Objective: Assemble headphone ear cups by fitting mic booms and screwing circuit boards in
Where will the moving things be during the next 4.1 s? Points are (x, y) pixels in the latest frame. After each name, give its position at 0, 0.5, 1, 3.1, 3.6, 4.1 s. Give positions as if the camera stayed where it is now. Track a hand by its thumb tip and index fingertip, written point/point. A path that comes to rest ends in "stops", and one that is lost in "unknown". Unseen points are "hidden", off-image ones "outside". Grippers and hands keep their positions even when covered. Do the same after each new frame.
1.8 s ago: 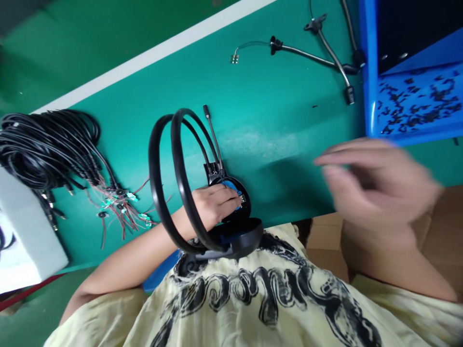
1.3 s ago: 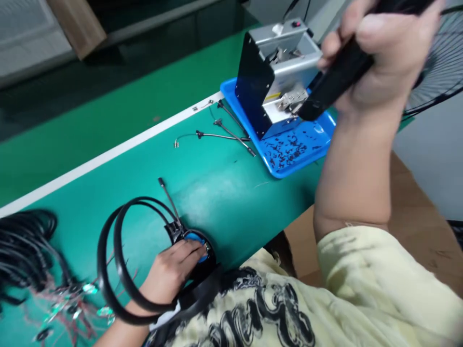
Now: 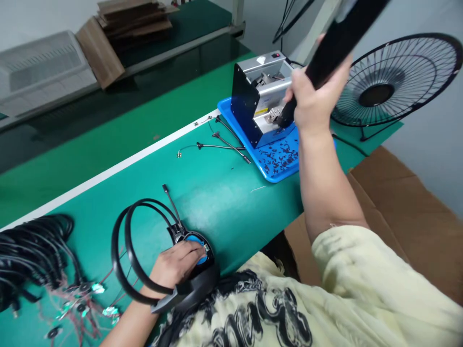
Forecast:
black headphone frame with blue ear cup plate: (178, 264) (175, 264) (181, 257) (201, 241) (195, 262) (192, 273)
black electric screwdriver: (333, 50) (337, 53) (280, 194) hidden hidden hidden
left hand: (201, 257)/(206, 254) (201, 256)/(206, 251) (202, 259)/(209, 253) (200, 265)/(205, 270) (195, 276)/(200, 269) (200, 281)/(201, 270)
right hand: (314, 59)/(336, 26) (309, 50)/(354, 2) (236, 208)/(246, 220) unknown

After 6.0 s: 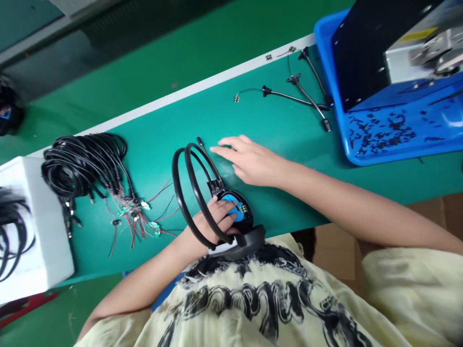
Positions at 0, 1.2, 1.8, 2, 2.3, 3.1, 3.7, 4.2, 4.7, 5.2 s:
black headphone frame with blue ear cup plate: (220, 212) (214, 198) (213, 199) (213, 198) (213, 196) (208, 197) (209, 196) (204, 207) (200, 206) (193, 213)
gooseneck mic boom: (210, 160) (272, 194) (292, 207) (279, 211) (271, 211) (269, 214) (275, 216) (284, 203) (282, 201) (278, 199)
left hand: (235, 230)/(236, 216) (233, 218)/(230, 197) (231, 220)/(244, 199) (230, 220)/(242, 198) (230, 220)/(238, 195) (223, 214)/(239, 210) (223, 215)/(238, 207) (239, 219)/(252, 199) (231, 221)/(246, 205) (227, 220)/(245, 209)
right hand: (239, 164)/(216, 153) (292, 201)/(266, 193) (311, 225)/(280, 207) (296, 225)/(262, 209) (279, 221)/(249, 206) (271, 223)/(248, 202) (262, 220)/(246, 203) (267, 218)/(253, 206) (263, 217)/(251, 205) (260, 217)/(250, 205)

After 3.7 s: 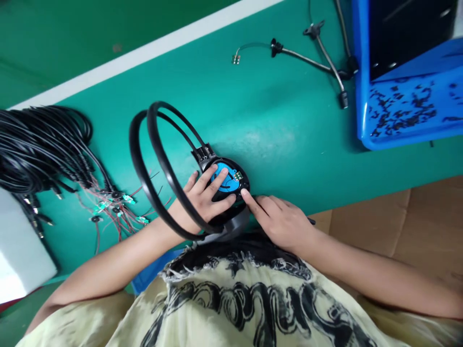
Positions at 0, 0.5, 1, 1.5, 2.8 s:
black headphone frame with blue ear cup plate: (203, 187) (198, 200) (193, 199) (185, 206) (190, 199)
gooseneck mic boom: (279, 209) (288, 196) (286, 193) (283, 192) (283, 186)
left hand: (219, 206)/(236, 197) (236, 210)/(252, 190) (228, 212)/(245, 196) (223, 211)/(243, 200) (233, 208)/(239, 192)
right hand: (261, 211)/(245, 194) (267, 209)/(252, 197) (263, 208)/(250, 196) (260, 208)/(249, 196) (259, 195)/(239, 183)

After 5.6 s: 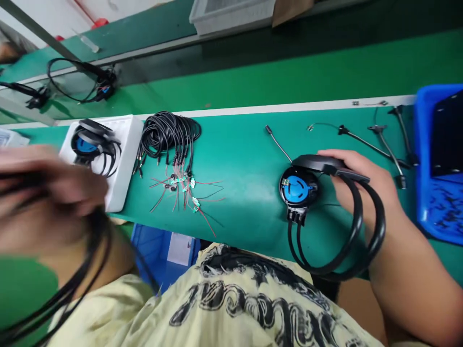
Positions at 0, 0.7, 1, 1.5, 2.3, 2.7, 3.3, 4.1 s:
black headphone frame with blue ear cup plate: (318, 198) (329, 200) (330, 198) (330, 199) (330, 199) (330, 199) (330, 199) (321, 199)
gooseneck mic boom: (279, 145) (291, 138) (291, 138) (291, 138) (291, 138) (291, 138) (291, 138) (297, 134)
coiled black cable with circuit board: hidden (234, 142) (231, 147) (234, 151) (237, 154) (236, 155) (238, 154) (249, 152)
right hand: (326, 171)/(319, 156) (332, 229)/(326, 213) (295, 207)/(289, 195) (261, 206)/(264, 180) (264, 192)/(259, 185) (284, 205)/(279, 195) (285, 204)/(282, 195) (335, 196)/(333, 183)

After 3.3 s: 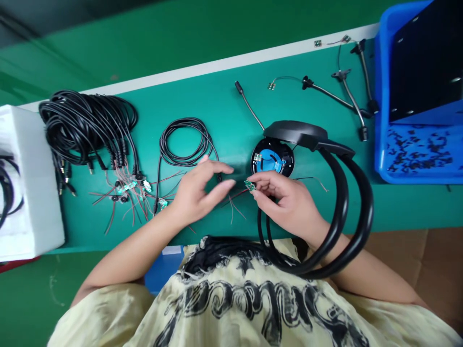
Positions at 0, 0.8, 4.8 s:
black headphone frame with blue ear cup plate: (300, 178) (290, 180) (267, 173)
gooseneck mic boom: (250, 106) (259, 99) (246, 99)
coiled black cable with circuit board: (185, 145) (190, 141) (193, 139)
left hand: (234, 190)/(233, 177) (275, 181)/(279, 171) (285, 162)/(284, 157)
right hand: (254, 193)/(249, 183) (303, 170)/(299, 155) outside/(409, 35)

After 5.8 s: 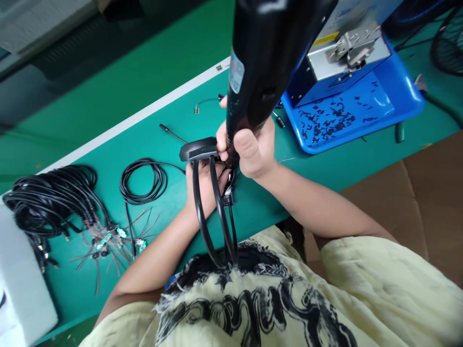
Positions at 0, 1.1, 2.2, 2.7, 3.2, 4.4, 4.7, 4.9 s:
black headphone frame with blue ear cup plate: (211, 185) (211, 189) (209, 194) (208, 193) (209, 191) (221, 187) (225, 187) (227, 186)
black electric screwdriver: (262, 63) hidden hidden hidden (231, 76) hidden hidden hidden
left hand: (227, 171)/(224, 171) (229, 171)/(222, 163) (229, 170)/(221, 164) (228, 170)/(221, 164) (228, 170)/(222, 164) (214, 179)/(212, 166) (183, 183)/(188, 174) (184, 188)/(190, 182)

